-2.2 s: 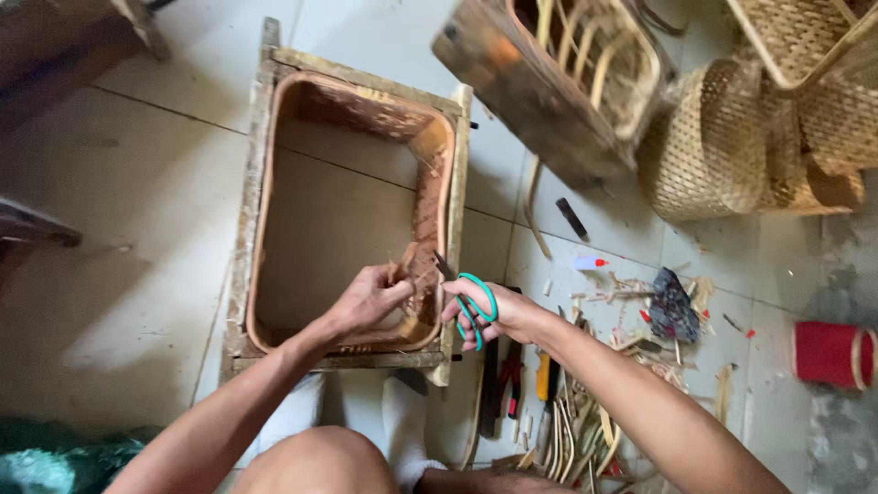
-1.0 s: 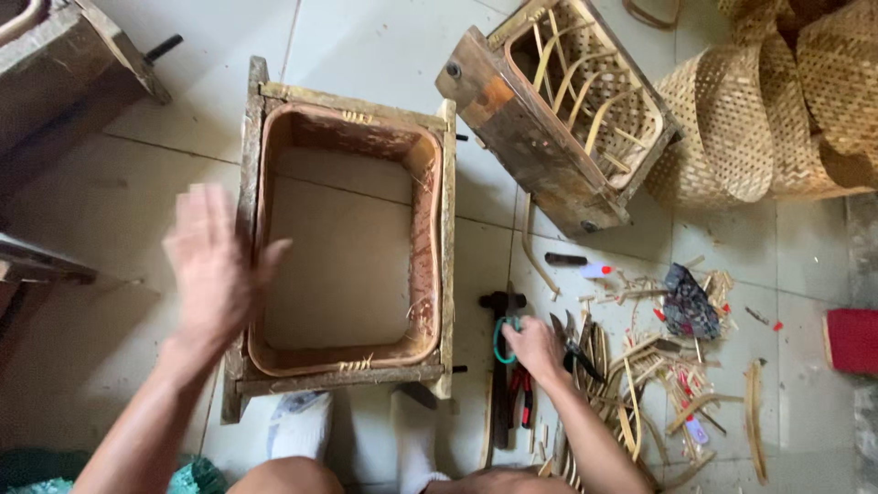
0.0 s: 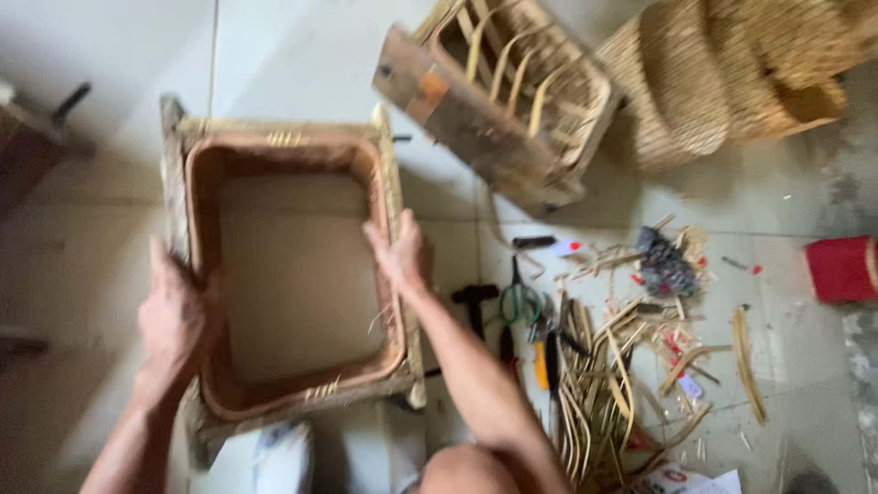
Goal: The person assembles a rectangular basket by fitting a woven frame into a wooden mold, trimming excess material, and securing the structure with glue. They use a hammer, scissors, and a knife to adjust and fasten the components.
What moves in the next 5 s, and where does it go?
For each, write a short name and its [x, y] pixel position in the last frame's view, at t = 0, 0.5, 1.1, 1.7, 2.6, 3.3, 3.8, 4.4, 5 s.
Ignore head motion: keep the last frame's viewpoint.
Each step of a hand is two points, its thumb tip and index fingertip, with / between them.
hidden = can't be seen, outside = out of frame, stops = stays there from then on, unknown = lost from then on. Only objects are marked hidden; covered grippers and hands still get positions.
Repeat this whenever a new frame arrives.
empty wooden mold with rattan rim: [292, 272] [290, 287] [295, 288] [303, 284] [312, 106] [284, 277] [300, 274] [283, 271] [229, 40]
left hand: [215, 275]/[150, 238] [194, 274]/[172, 274] [206, 265]/[181, 264] [121, 173]/[201, 193] [185, 198]/[198, 198] [245, 401]/[220, 382] [264, 461]/[176, 417] [263, 424]/[247, 401] [223, 177]/[196, 115]
right hand: [366, 228]/[394, 223] [367, 237]/[391, 244] [367, 238]/[370, 244] [411, 140]/[378, 165] [525, 131]/[480, 108] [398, 402]/[412, 412] [420, 394]/[450, 364] [409, 383]/[426, 360] [347, 196]/[371, 157]

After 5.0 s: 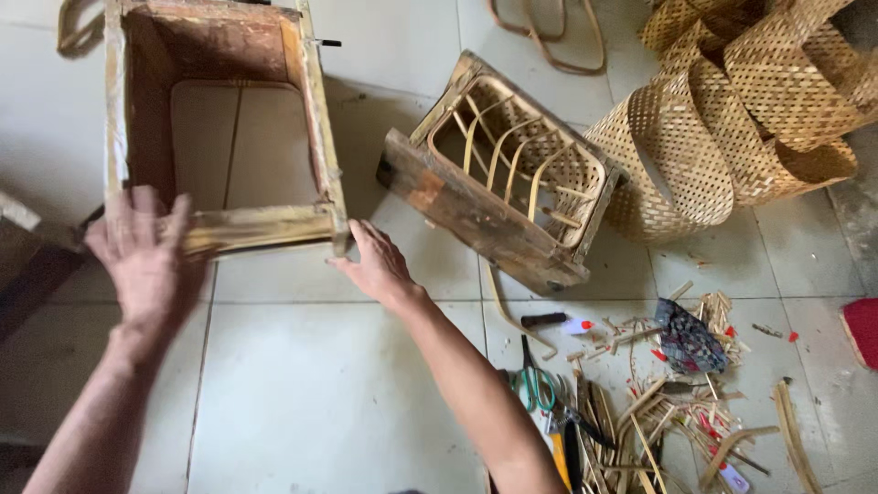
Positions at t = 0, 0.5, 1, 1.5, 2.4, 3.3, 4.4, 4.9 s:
empty wooden mold with rattan rim: [222, 123] [234, 89] [193, 58] stops
wooden mold with woven basket and bamboo braces: [501, 172] [519, 180] [507, 217] [458, 295] [426, 351] [407, 362] [408, 366] [396, 353]
hammer: [482, 419] [482, 419] [482, 419] [482, 419] [482, 419] [482, 419] [482, 419] [517, 436]
left hand: [214, 242]/[190, 188] [311, 218]/[272, 159] [283, 192]/[248, 123] [358, 350]/[375, 277] [357, 461]/[350, 423] outside/[369, 460] [349, 491]/[338, 438] [304, 458]/[294, 409]
right hand: [333, 253]/[355, 216] [420, 157]/[456, 150] [411, 253]/[441, 266] [418, 402]/[438, 390] outside/[509, 413] outside/[511, 414] [495, 480]/[507, 472] [493, 446]/[503, 435]

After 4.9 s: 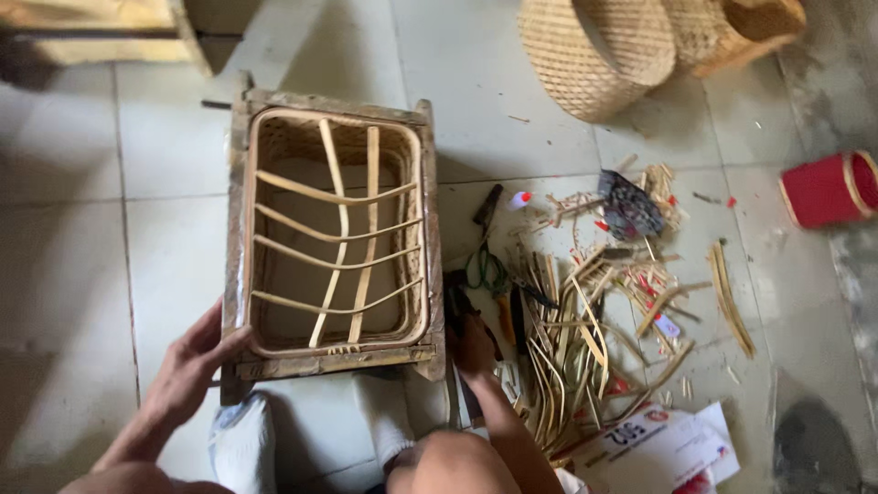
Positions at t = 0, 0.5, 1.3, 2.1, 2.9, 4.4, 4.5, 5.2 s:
wooden mold with woven basket and bamboo braces: [336, 236] [331, 235] [308, 232] [310, 225] [317, 243] [317, 236] [315, 241] [313, 244]
hammer: [460, 309] [481, 321] [187, 372] [45, 267] [115, 112] [415, 122] [413, 190] [422, 231]
left hand: [243, 333]/[234, 293] [235, 337]/[220, 297] [213, 333]/[204, 295] [133, 330]/[205, 308] [250, 329]/[195, 273] [270, 398]/[271, 347] [270, 397]/[271, 349] [272, 401]/[272, 358]
right hand: [449, 330]/[459, 321] [490, 338]/[490, 329] [356, 370]/[346, 341] [247, 286]/[245, 280] [259, 183]/[261, 185] [449, 184]/[445, 179] [449, 233]/[449, 236] [451, 264]/[442, 252]

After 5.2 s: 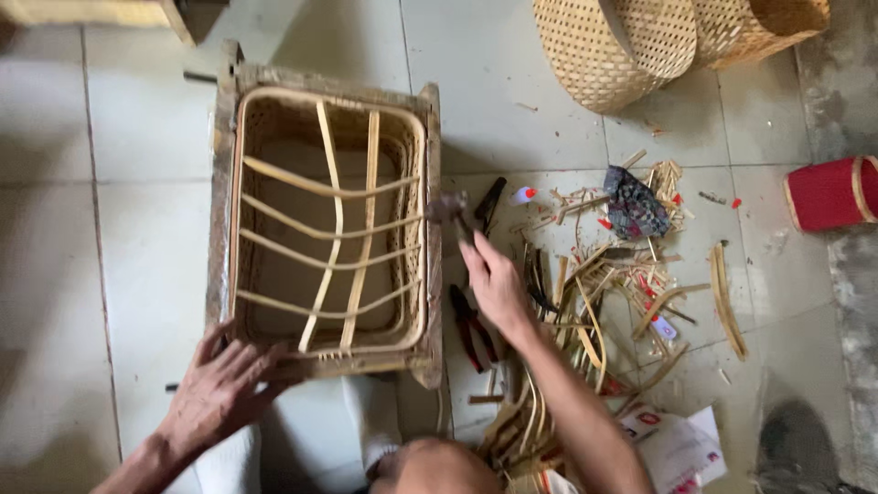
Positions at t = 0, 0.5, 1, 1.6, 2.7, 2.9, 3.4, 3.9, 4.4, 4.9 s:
wooden mold with woven basket and bamboo braces: [329, 226] [334, 232] [332, 213] [323, 206] [322, 216] [322, 218] [319, 231] [345, 226] [328, 234] [332, 229]
hammer: [458, 229] [458, 128] [448, 342] [296, 365] [451, 376] [451, 361] [458, 372] [458, 372] [458, 372] hidden
small glue bottle with red cap: [524, 195] [524, 195] [524, 195] [524, 195] [524, 195] [524, 195] [526, 189] [556, 74] [379, 9] [329, 88]
left hand: [283, 386]/[285, 345] [292, 390]/[291, 341] [232, 332]/[212, 298] [165, 304]/[217, 287] [273, 374]/[276, 335] [274, 376]/[281, 338] [270, 379]/[269, 343] [299, 373]/[297, 333] [246, 276]/[216, 230] [271, 211]/[215, 139]
right hand: [472, 253]/[461, 239] [466, 150]/[464, 142] [467, 365]/[462, 348] [345, 383]/[329, 344] [450, 401]/[457, 387] [442, 382]/[452, 368] [508, 199]/[526, 190] [551, 83]/[538, 82] [410, 64]/[407, 41] [365, 131]/[365, 92]

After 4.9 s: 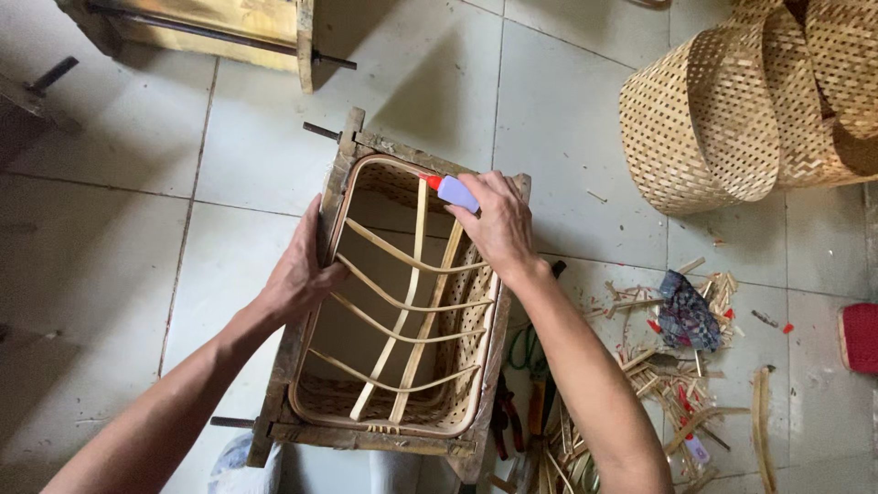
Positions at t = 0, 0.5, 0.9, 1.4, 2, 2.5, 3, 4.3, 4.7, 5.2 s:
small glue bottle with red cap: [454, 191] [439, 186] [435, 182] [476, 200] [510, 209] [524, 211] [530, 216] [510, 291] [505, 341] [493, 398]
left hand: [347, 268]/[313, 193] [344, 268]/[315, 196] [343, 271]/[314, 196] [346, 271]/[315, 197] [347, 270]/[321, 197] [342, 269]/[323, 196] [341, 273]/[324, 199] [294, 457]/[330, 422] [287, 467]/[333, 420] [284, 455]/[337, 416]
right hand: [451, 213]/[460, 179] [442, 205]/[447, 173] [443, 198]/[447, 176] [474, 217]/[483, 188] [502, 225]/[511, 199] [517, 226]/[525, 201] [521, 232]/[527, 208] [504, 290]/[495, 305] [498, 347]/[490, 353] [489, 399]/[481, 404]

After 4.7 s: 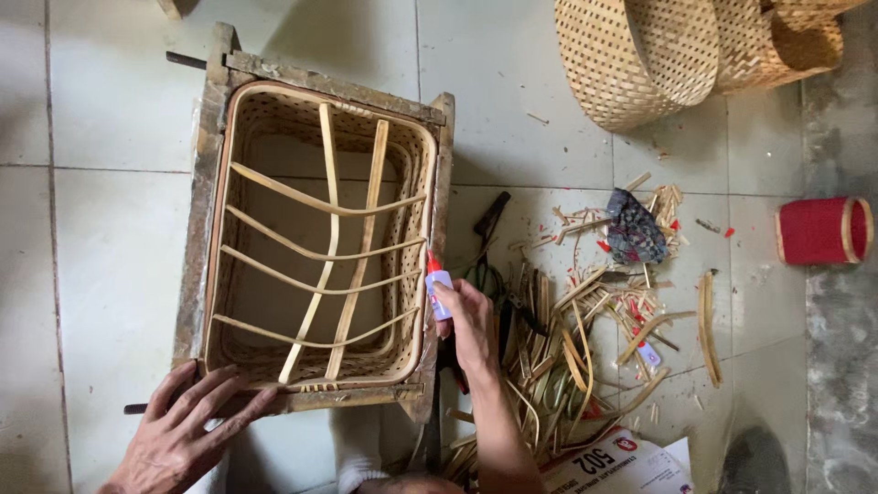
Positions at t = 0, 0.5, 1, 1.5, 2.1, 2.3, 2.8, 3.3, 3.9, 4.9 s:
wooden mold with woven basket and bamboo braces: [320, 239] [321, 236] [318, 234] [325, 229] [320, 222] [318, 224] [316, 225] [310, 229] [309, 229] [304, 221]
small glue bottle with red cap: [438, 290] [433, 346] [427, 354] [425, 407] [410, 397] [410, 400] [385, 400] [348, 402] [312, 401] [292, 383]
left hand: [230, 438]/[269, 388] [221, 429]/[269, 385] [224, 426]/[274, 379] [241, 416]/[227, 363] [224, 391]/[181, 327] [223, 392]/[178, 330] [222, 393]/[175, 333] [214, 396]/[173, 333] [189, 393]/[167, 336] [163, 387]/[169, 335]
right hand: [443, 293]/[438, 299] [438, 346]/[432, 351] [432, 356]/[429, 362] [420, 415]/[421, 409] [405, 413]/[417, 377] [412, 414]/[416, 381] [387, 415]/[390, 378] [352, 417]/[351, 380] [312, 421]/[311, 387] [282, 407]/[291, 377]

